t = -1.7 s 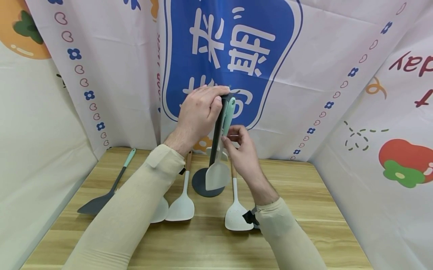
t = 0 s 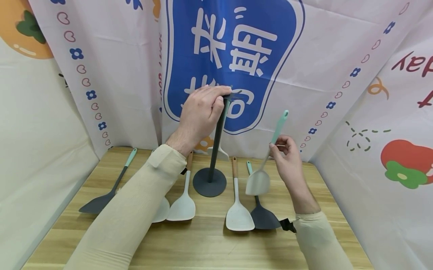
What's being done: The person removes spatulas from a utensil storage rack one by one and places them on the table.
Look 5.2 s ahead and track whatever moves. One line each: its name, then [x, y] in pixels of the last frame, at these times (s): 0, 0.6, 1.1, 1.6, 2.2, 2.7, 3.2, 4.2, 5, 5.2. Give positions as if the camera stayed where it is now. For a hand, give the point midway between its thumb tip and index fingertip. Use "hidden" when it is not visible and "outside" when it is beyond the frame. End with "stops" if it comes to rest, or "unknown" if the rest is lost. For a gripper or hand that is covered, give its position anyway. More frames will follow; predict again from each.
white spatula with mint handle: [268, 156] [282, 161] [287, 169] [289, 178] [286, 187] [283, 190] [280, 191] [275, 191] stops
right hand: [267, 142] [282, 146] [285, 151] [284, 158] [279, 168] [275, 171] [270, 172] [267, 180] [255, 162] [250, 156]

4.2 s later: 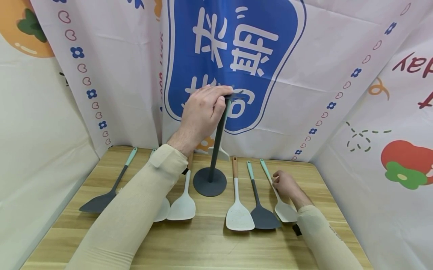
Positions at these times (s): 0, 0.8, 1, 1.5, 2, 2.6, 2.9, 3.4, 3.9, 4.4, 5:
white spatula with mint handle: [220, 143] [220, 143] [220, 143] [220, 143] [220, 143] [220, 143] [220, 143] [224, 133] [230, 125] [240, 124] [250, 125]
right hand: [267, 180] [256, 162] [250, 155] [240, 141] [231, 127] [223, 116] [219, 118] [219, 118] [226, 113] [236, 111] [246, 114]

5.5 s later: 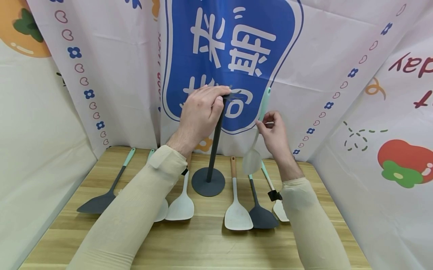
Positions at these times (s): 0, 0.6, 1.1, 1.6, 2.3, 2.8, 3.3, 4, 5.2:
white spatula with mint handle: [258, 133] [272, 146] [287, 152] [301, 160] [313, 174] [309, 184] [305, 190] [300, 191] hidden
right hand: [255, 120] [269, 131] [283, 138] [297, 145] [308, 158] [303, 167] [297, 172] [287, 174] unknown

